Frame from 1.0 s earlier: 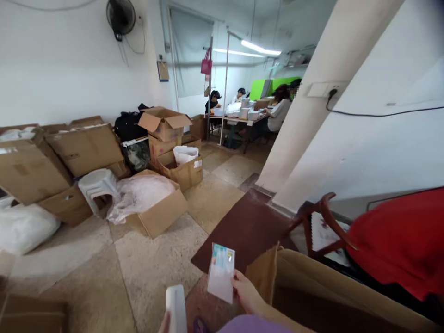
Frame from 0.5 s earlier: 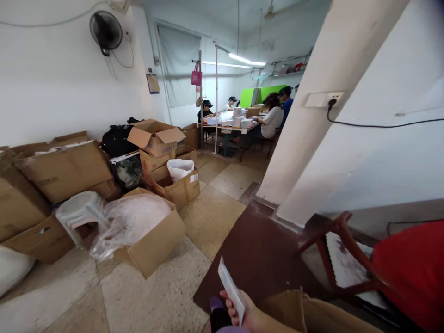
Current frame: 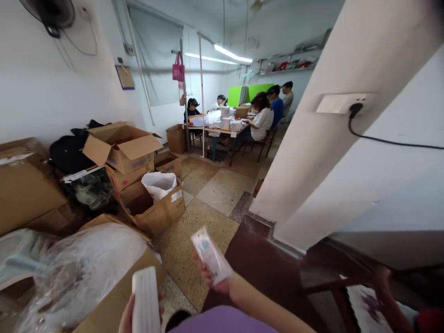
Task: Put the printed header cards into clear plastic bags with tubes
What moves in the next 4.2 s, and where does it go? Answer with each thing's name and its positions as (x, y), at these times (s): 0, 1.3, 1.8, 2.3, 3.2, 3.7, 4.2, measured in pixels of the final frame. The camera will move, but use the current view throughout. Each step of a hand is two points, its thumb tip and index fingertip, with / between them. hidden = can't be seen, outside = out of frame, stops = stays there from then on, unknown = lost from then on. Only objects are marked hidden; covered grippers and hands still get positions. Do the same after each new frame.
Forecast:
white power bank: hidden (210, 146) (218, 131) (217, 127) (216, 122) stops
clear packet with printed header card: (211, 255) (238, 131) (246, 124) (252, 119) stops
right hand: (206, 248)/(199, 256) (240, 132)/(240, 133) unknown

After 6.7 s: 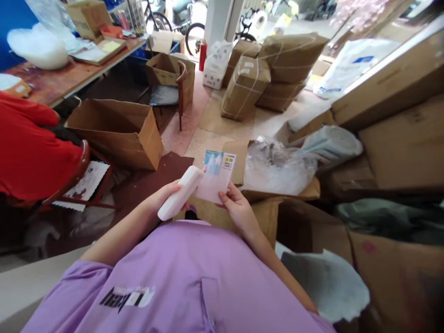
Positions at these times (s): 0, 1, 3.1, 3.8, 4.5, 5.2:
white power bank: (181, 192) (150, 70) (83, 71) stops
clear packet with printed header card: (216, 177) (189, 73) (106, 51) (102, 49) (91, 53) (84, 2)
clear packet with printed header card: hidden (91, 58) (91, 58) (93, 61) (82, 53) (84, 5)
left hand: (182, 184)/(196, 186) (146, 69)/(155, 73) (89, 65)/(91, 70) (97, 63)/(90, 68) (84, 51)/(87, 58) (86, 71)/(74, 75)
right hand: (219, 192)/(218, 179) (193, 72)/(195, 77) (109, 45)/(113, 50) (105, 44)/(109, 49) (93, 51)/(98, 55) (87, 9)/(91, 10)

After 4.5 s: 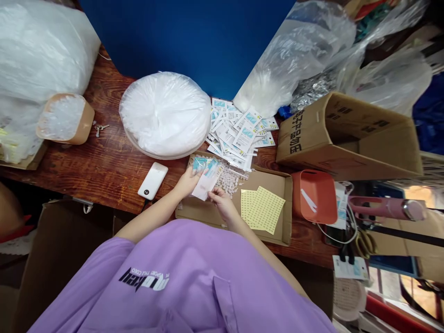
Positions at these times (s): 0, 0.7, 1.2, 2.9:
clear packet with printed header card: (208, 180) (414, 133) hidden hidden
clear packet with printed header card: (197, 166) (396, 133) hidden hidden
left hand: (205, 170)/(202, 168) (159, 184)/(135, 172) (164, 188)/(153, 185) unknown
right hand: (208, 192)/(212, 193) (377, 144)/(382, 154) (256, 182)/(255, 184) (97, 311)/(103, 304)

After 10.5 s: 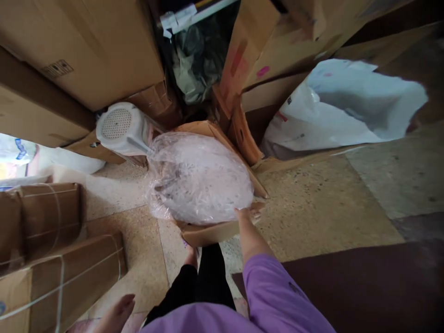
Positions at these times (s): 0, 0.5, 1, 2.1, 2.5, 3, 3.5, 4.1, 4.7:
large clear plastic bag of tubes: (201, 179) (194, 174) (192, 172) (205, 179) (206, 174) (205, 170) (211, 179) (211, 178) (207, 180)
left hand: (135, 300)/(140, 300) (148, 276)/(151, 275) (175, 239)/(181, 245) unknown
right hand: (241, 203)/(246, 202) (216, 199)/(218, 203) (197, 213)/(199, 218) (236, 223)/(239, 214) (200, 205)/(204, 201) (192, 221)/(196, 219) (193, 215)/(197, 213) (185, 207)/(186, 207) (184, 209)/(188, 211)

